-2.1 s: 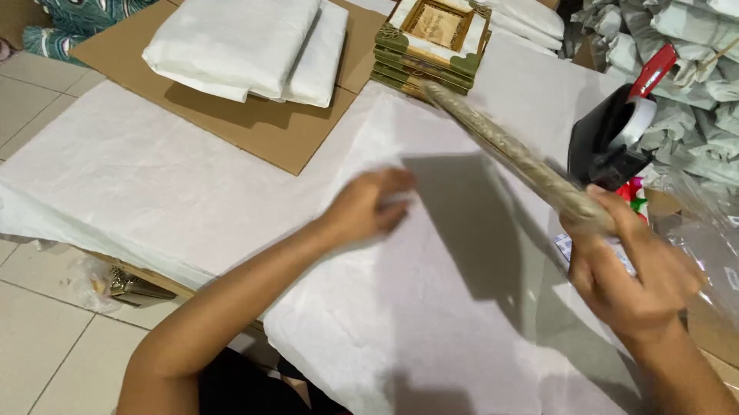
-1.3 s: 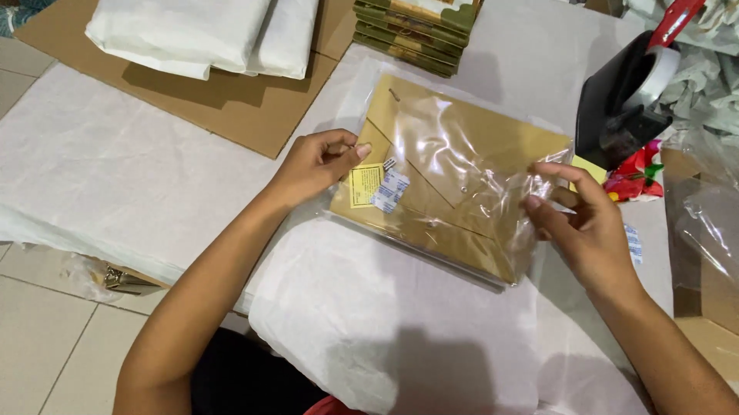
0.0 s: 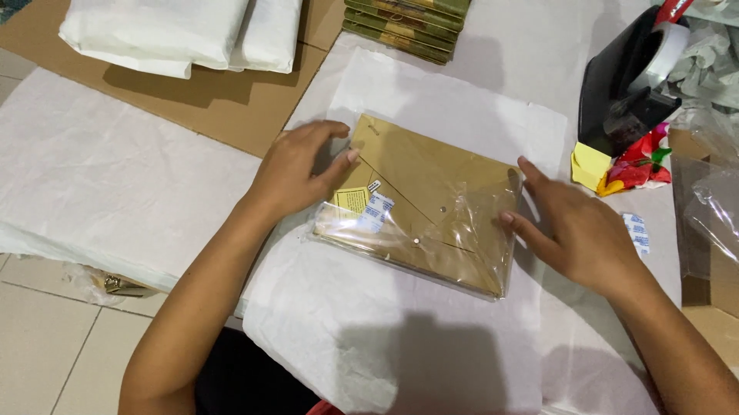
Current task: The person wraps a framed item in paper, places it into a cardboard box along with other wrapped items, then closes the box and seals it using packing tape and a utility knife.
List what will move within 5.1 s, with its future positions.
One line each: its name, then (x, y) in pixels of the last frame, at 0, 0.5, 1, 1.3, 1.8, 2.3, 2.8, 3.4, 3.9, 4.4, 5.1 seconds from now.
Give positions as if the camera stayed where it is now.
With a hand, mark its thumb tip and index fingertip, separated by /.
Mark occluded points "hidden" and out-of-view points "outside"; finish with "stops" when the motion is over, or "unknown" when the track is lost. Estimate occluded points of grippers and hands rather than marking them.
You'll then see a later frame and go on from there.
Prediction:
plastic-wrapped picture frame: (423, 205) (435, 176) (429, 172) (436, 177) (437, 180) (447, 197) stops
white wrapping paper sheet: (404, 248) (423, 227) (422, 225) (422, 229) (422, 229) (422, 229) (422, 229) (422, 228) (423, 230) (419, 230) (408, 228)
left hand: (354, 155)/(347, 135) (361, 150)/(349, 116) (353, 145)/(348, 118) (353, 146)/(348, 117) (355, 153)/(349, 120) (426, 191)/(415, 171) (495, 231)/(491, 173) (492, 234)/(488, 176) (492, 233)/(491, 180) (489, 233)/(495, 180) (485, 236)/(523, 222)
right hand: (508, 218)/(523, 161) (512, 185)/(532, 135) (463, 251)/(441, 206) (469, 257)/(446, 210) (467, 255)/(443, 209) (567, 178)/(569, 159) (536, 191)/(556, 197) (543, 172)/(544, 181) (524, 202)/(523, 211) (501, 281)/(516, 272) (498, 358)/(496, 337)

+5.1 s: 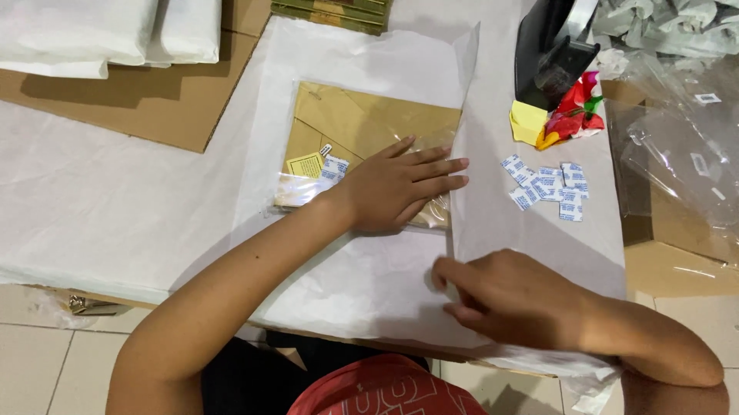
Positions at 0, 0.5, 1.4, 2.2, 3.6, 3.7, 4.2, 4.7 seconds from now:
white wrapping paper sheet: (358, 202) (359, 197) (355, 201) (352, 220) (351, 226) stops
left hand: (431, 199)/(466, 181) (432, 199)/(466, 179) (438, 202)/(445, 192) (424, 338)/(438, 337) (456, 355)/(466, 366) (470, 336)/(473, 350) (458, 389)/(454, 388) (455, 292)/(437, 343)
right hand: (452, 313)/(448, 293) (489, 365)/(436, 349) (470, 172)/(461, 134) (460, 181)/(447, 129) (458, 185)/(447, 133) (456, 183)/(447, 133) (456, 186)/(447, 135) (453, 190)/(445, 135)

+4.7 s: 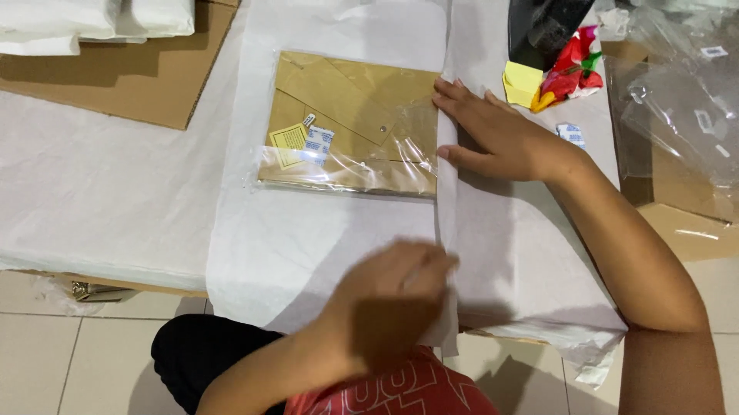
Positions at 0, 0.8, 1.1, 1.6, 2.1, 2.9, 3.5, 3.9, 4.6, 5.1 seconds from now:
white wrapping paper sheet: (337, 196) (340, 185) (339, 181) (338, 179) (339, 182) (344, 182) (339, 181) stops
left hand: (446, 255)/(429, 307) (444, 180)/(454, 169) (441, 181)/(444, 159) (443, 180)/(437, 172) (436, 181)/(431, 176) (432, 186)/(435, 172) (427, 192)/(426, 173) (427, 192)/(425, 176) stops
right hand: (443, 152)/(435, 97) (448, 164)/(433, 99) (456, 150)/(438, 87) (458, 106)/(435, 77) (433, 92)/(437, 71) outside (463, 1)/outside (434, 25)/outside (435, 16)/(445, 7) (436, 15)/(445, 8)

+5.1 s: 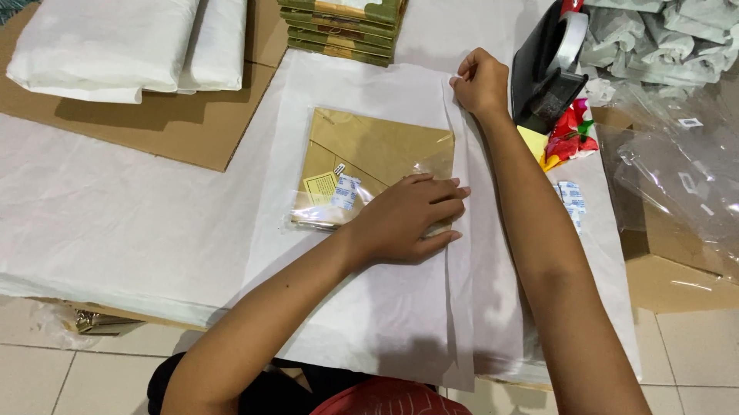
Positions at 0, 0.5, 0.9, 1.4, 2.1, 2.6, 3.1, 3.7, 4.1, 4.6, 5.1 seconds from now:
white wrapping paper sheet: (364, 221) (370, 224) (373, 227) (378, 233) (384, 235) (385, 239) (379, 246) (379, 248) (382, 243) (384, 239) (386, 236)
left hand: (455, 235)/(451, 222) (459, 235)/(459, 218) (467, 233)/(456, 222) (289, 175)/(262, 177) (315, 184)/(305, 174) (301, 203)/(314, 180) (269, 282)/(254, 284) (266, 376)/(266, 365) (267, 349)/(270, 349) (281, 311)/(293, 316) (335, 190)/(336, 157)
right hand: (453, 79)/(462, 75) (398, 53)/(394, 56) (334, 151)/(318, 138) (335, 158)/(318, 140) (335, 176)/(318, 140) (334, 173)/(315, 146) (331, 171)/(314, 146) (337, 176)/(324, 147) (339, 178)/(324, 139) (339, 178)/(333, 138) (337, 133)/(327, 108)

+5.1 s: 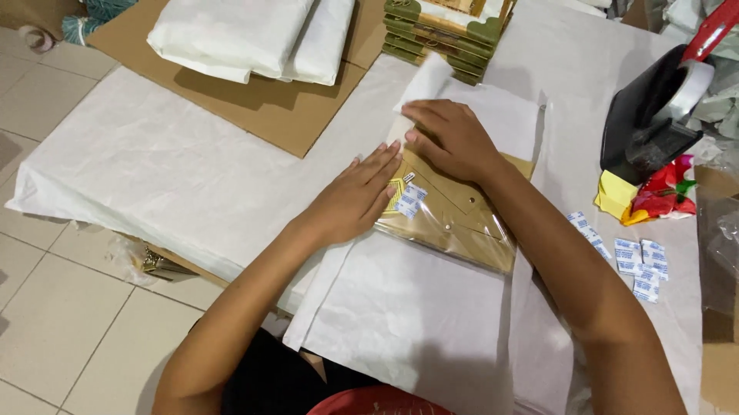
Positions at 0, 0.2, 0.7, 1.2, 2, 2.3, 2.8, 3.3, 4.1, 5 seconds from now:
white wrapping paper sheet: (433, 248) (431, 248) (429, 254) (426, 254) (425, 256) (429, 260) (423, 253) (424, 253) (435, 260) (446, 273)
left hand: (394, 192)/(401, 160) (393, 192)/(400, 158) (336, 280)/(353, 235) (318, 256)/(346, 235) (342, 222)/(362, 229) (348, 231)/(360, 234) (351, 243)/(356, 234) (351, 238)/(360, 233) (356, 248)/(365, 239) (353, 248)/(369, 250)
right hand: (408, 138)/(403, 112) (401, 147)/(384, 120) (397, 148)/(382, 123) (399, 148)/(383, 124) (404, 142)/(389, 128) (431, 82)/(414, 56) (542, 299)/(522, 253) (500, 353)/(503, 273) (531, 345)/(502, 302) (566, 316)/(524, 303)

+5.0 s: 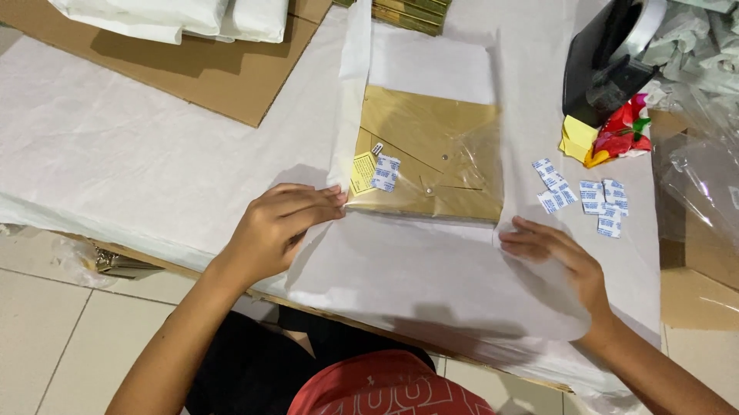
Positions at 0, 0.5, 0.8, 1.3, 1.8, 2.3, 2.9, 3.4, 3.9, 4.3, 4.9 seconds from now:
plastic-wrapped picture frame: (427, 154) (428, 145) (425, 155) (428, 156) (420, 156) (422, 156) (422, 158) (430, 169) stops
white wrapping paper sheet: (425, 231) (428, 207) (426, 174) (428, 164) (421, 165) (424, 164) (423, 168) (432, 177) (428, 181) stops
left hand: (325, 215)/(343, 215) (327, 198)/(303, 203) (331, 166)/(316, 179) (336, 147)/(319, 175) (337, 142)/(335, 138) (342, 139)/(339, 140) (348, 126)/(349, 120) (355, 135)/(346, 145) (348, 134)/(344, 138) (355, 134)/(358, 127) (349, 131)/(351, 121)
right hand: (544, 257)/(503, 251) (544, 232)/(526, 233) (532, 197)/(550, 218) (525, 176)/(534, 201) (509, 165)/(510, 161) (512, 156)/(519, 150) (511, 146)/(512, 151) (527, 148)/(545, 171) (520, 143)/(518, 144) (509, 146)/(512, 139) (513, 143)/(514, 135)

